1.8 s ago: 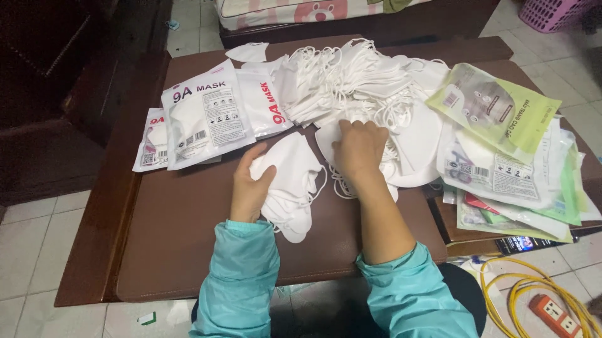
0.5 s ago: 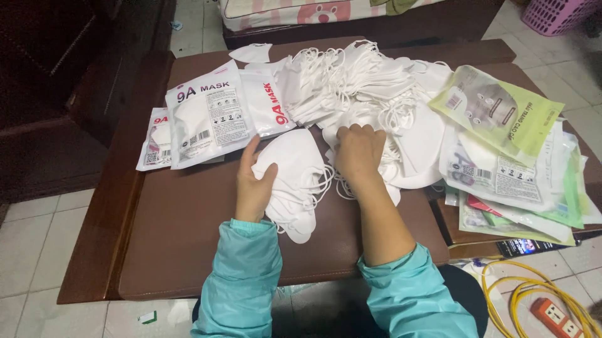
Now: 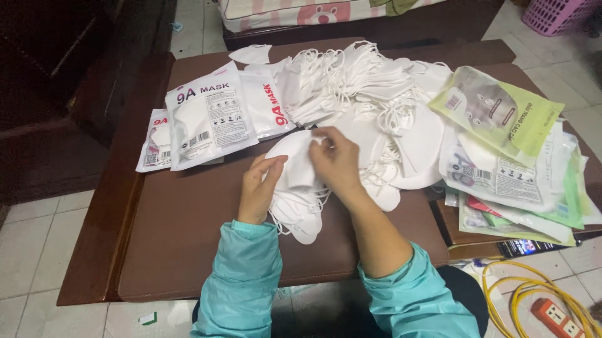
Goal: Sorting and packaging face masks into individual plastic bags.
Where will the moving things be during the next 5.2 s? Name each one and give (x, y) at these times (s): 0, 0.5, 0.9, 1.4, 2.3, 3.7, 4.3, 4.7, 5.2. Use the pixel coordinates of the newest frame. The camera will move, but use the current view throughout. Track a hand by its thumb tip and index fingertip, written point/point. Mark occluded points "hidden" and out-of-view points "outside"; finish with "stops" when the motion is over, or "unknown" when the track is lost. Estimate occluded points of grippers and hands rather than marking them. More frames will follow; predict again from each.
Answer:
white face mask: hidden hidden (343, 138) (329, 133) (285, 157) hidden hidden hidden hidden
white face mask: hidden hidden hidden hidden (340, 144) (295, 172) hidden hidden hidden
white face mask: hidden hidden hidden hidden hidden hidden (328, 132) (295, 169) (290, 173)
left hand: (284, 164)/(287, 158) (284, 167)/(283, 165) (282, 169)/(279, 166) (272, 157)/(273, 150) (267, 159)/(265, 149) (269, 160)/(270, 157) (262, 159)/(264, 149) (269, 158)/(274, 155) (261, 156)/(277, 156)
right hand: (316, 143)/(315, 133) (303, 147)/(313, 134) (348, 167)/(342, 142) (354, 128)/(348, 119) (328, 151)/(331, 131) (316, 154)/(321, 137) (344, 133)/(340, 125) (303, 158)/(303, 152) (300, 161)/(300, 153)

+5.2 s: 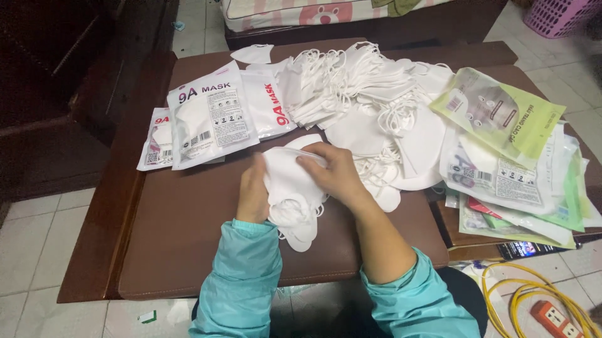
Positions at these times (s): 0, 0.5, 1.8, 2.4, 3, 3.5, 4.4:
white face mask: hidden (347, 136) (291, 173) hidden hidden hidden hidden
white face mask: hidden hidden hidden (340, 136) (296, 172) hidden hidden
white face mask: hidden hidden hidden hidden hidden (345, 142) (340, 159)
left hand: (262, 157)/(278, 157) (272, 162)/(257, 142) (258, 158)/(273, 155) (271, 164)/(271, 151) stops
right hand: (301, 161)/(302, 154) (343, 152)/(347, 138) (305, 155)/(303, 151) (353, 128)/(349, 120) (320, 151)/(323, 136) (339, 150)/(341, 142) (366, 129)/(362, 122)

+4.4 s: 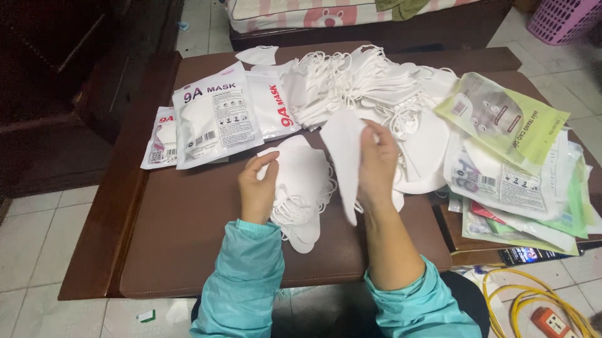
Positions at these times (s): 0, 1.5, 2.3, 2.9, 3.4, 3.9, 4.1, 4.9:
stack of white face masks: (299, 188) (298, 188) (290, 195) (281, 178) (278, 181) (278, 181) (278, 181) (290, 184)
white face mask: (343, 160) (296, 178) hidden hidden hidden hidden hidden hidden
white face mask: hidden (353, 138) (306, 159) (280, 173) hidden hidden hidden hidden
left hand: (276, 161)/(277, 153) (271, 159)/(272, 158) (259, 152)/(272, 153) (257, 151)/(261, 146) (252, 155)/(256, 148) (253, 157)/(256, 149) (255, 156)/(258, 149) (283, 163)/(274, 161)
right hand: (370, 131)/(366, 123) (344, 150)/(345, 144) (338, 144)/(344, 125) (314, 165)/(320, 144) (291, 189)/(300, 161) (293, 192)/(299, 160) (309, 177)/(314, 146) (342, 138)/(379, 110)

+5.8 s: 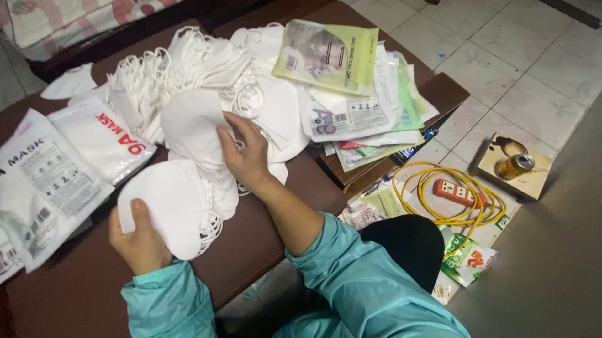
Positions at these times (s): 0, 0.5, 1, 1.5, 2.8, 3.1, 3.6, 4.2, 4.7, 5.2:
stack of white face masks: (169, 207) (185, 223) (187, 224) (177, 253) (178, 260) (172, 260) stops
white face mask: (195, 124) (184, 162) (183, 190) (173, 243) hidden hidden hidden hidden hidden hidden
white face mask: hidden hidden hidden hidden (168, 216) (164, 244) hidden hidden hidden hidden
white face mask: hidden hidden hidden hidden hidden (199, 192) (204, 199) (162, 237) hidden hidden
left hand: (137, 204)/(135, 197) (143, 203)/(142, 199) (149, 212)/(150, 206) (147, 251)/(141, 239) (139, 263)/(140, 248) (144, 263)/(129, 255) (145, 264)/(132, 255) (134, 267)/(119, 262) (133, 268)/(130, 266) (131, 269)/(130, 266)
right hand: (220, 132)/(223, 116) (218, 156)/(221, 145) (208, 187)/(211, 177) (195, 232)/(193, 223) (193, 201)/(200, 193) (178, 244)/(186, 236) (215, 183)/(217, 167) (186, 214)/(184, 187) (202, 197)/(202, 191) (197, 215)/(196, 191)

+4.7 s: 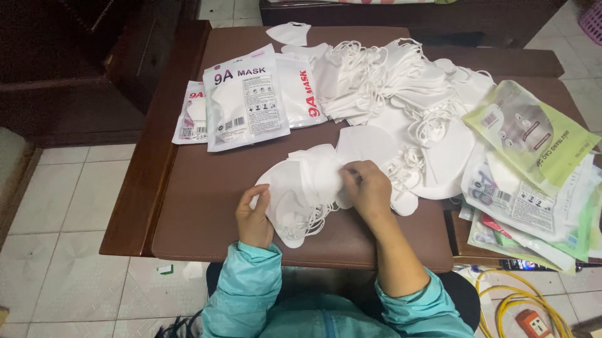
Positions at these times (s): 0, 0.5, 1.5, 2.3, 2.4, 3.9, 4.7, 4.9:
white face mask: (325, 174) (324, 174) (307, 189) hidden hidden hidden hidden hidden
white face mask: hidden hidden hidden hidden hidden (323, 168) (308, 186) (294, 195)
left hand: (266, 191)/(264, 187) (266, 190)/(265, 187) (271, 191)/(277, 186) (271, 192)/(271, 193) (268, 192)/(270, 191) (261, 193)/(261, 187) stops
right hand: (344, 173)/(346, 168) (332, 184)/(341, 166) (338, 182)/(342, 167) (353, 173)/(357, 172) (340, 179)/(344, 178) (330, 176)/(337, 163) (339, 174)/(341, 170) (326, 174)/(328, 163)

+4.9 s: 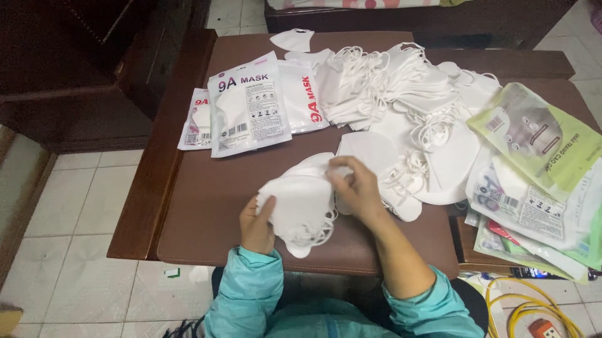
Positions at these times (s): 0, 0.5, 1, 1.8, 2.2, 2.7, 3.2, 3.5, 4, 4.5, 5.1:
stack of white face masks: (297, 208) (287, 206) (297, 204) (298, 199) (317, 189) (313, 182) (311, 190) (315, 188) (314, 187) (308, 185) (319, 192)
white face mask: hidden (318, 163) (297, 193) hidden hidden hidden hidden hidden hidden hidden hidden
white face mask: hidden hidden hidden (349, 156) (317, 175) hidden hidden hidden hidden hidden hidden
white face mask: hidden hidden hidden hidden hidden (357, 170) (335, 178) (323, 185) hidden hidden hidden
white face mask: hidden hidden hidden hidden hidden hidden hidden (361, 163) (367, 170) (355, 180) (325, 194)
left hand: (271, 198)/(269, 192) (261, 195)/(262, 189) (268, 195)/(269, 189) (275, 191)/(272, 187) (300, 171)/(296, 168) (294, 170)/(281, 157) (302, 177)/(303, 167) (304, 177)/(289, 159) (301, 179)/(300, 169) (301, 178)/(302, 170) (311, 187)/(312, 180)
right hand: (328, 178)/(331, 167) (336, 165)/(341, 160) (316, 191)/(322, 175) (363, 147)/(370, 137) (332, 173)/(344, 153) (379, 159)/(381, 151) (363, 162)/(370, 157) (375, 163)/(384, 151) (394, 158)/(395, 158) (398, 161)/(401, 159) (371, 164)/(376, 152)

